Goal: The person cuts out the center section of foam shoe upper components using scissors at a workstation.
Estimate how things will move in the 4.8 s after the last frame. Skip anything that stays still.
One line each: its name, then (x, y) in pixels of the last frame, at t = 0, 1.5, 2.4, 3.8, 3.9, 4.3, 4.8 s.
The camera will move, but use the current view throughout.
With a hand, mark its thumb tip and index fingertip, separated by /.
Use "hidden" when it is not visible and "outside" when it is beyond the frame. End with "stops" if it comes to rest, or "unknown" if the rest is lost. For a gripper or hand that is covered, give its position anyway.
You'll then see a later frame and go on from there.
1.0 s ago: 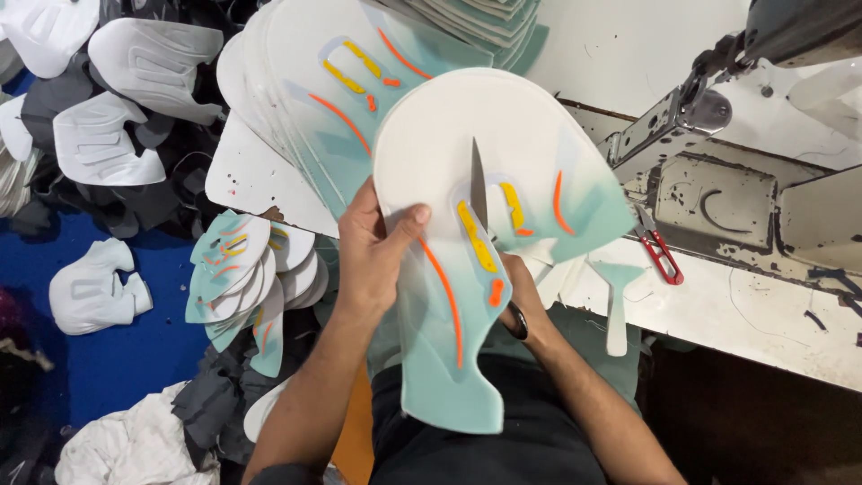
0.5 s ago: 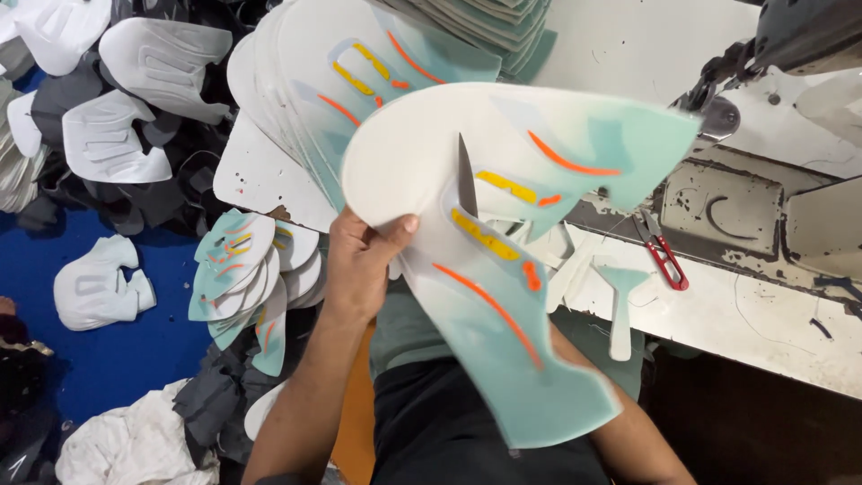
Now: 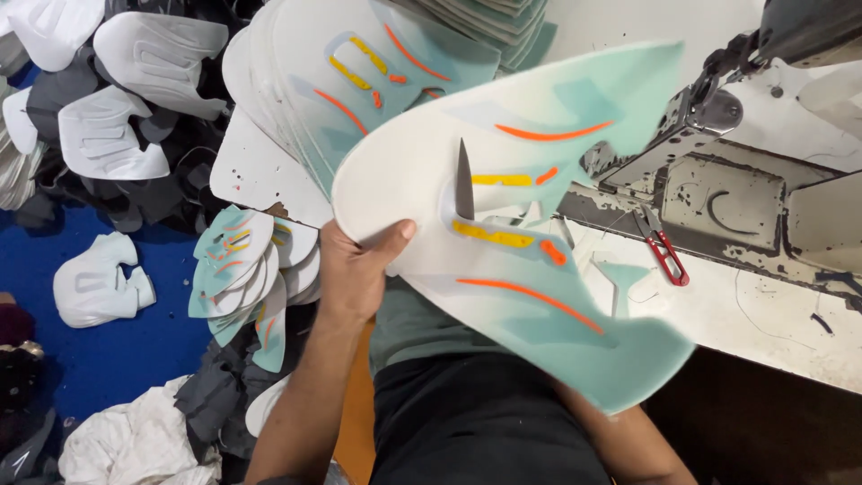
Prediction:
white and mint foam shoe upper: (492, 236) (553, 181) (474, 197) (513, 246) (515, 248) (490, 251) (508, 234)
large metal scissors: (465, 199) (484, 206) (494, 211) (504, 225) (504, 225) (488, 217) (495, 219)
left hand: (410, 229)/(404, 206) (446, 245)/(442, 208) (448, 226)/(445, 205) (453, 237)/(454, 218) (451, 236)/(448, 217) (432, 229)/(432, 207) (439, 228)/(433, 192)
right hand: (503, 290)/(507, 269) (485, 295)/(487, 258) (484, 297)/(486, 263) (507, 284)/(506, 253) (510, 284)/(509, 253) (523, 278)/(521, 248) (514, 267)/(514, 246)

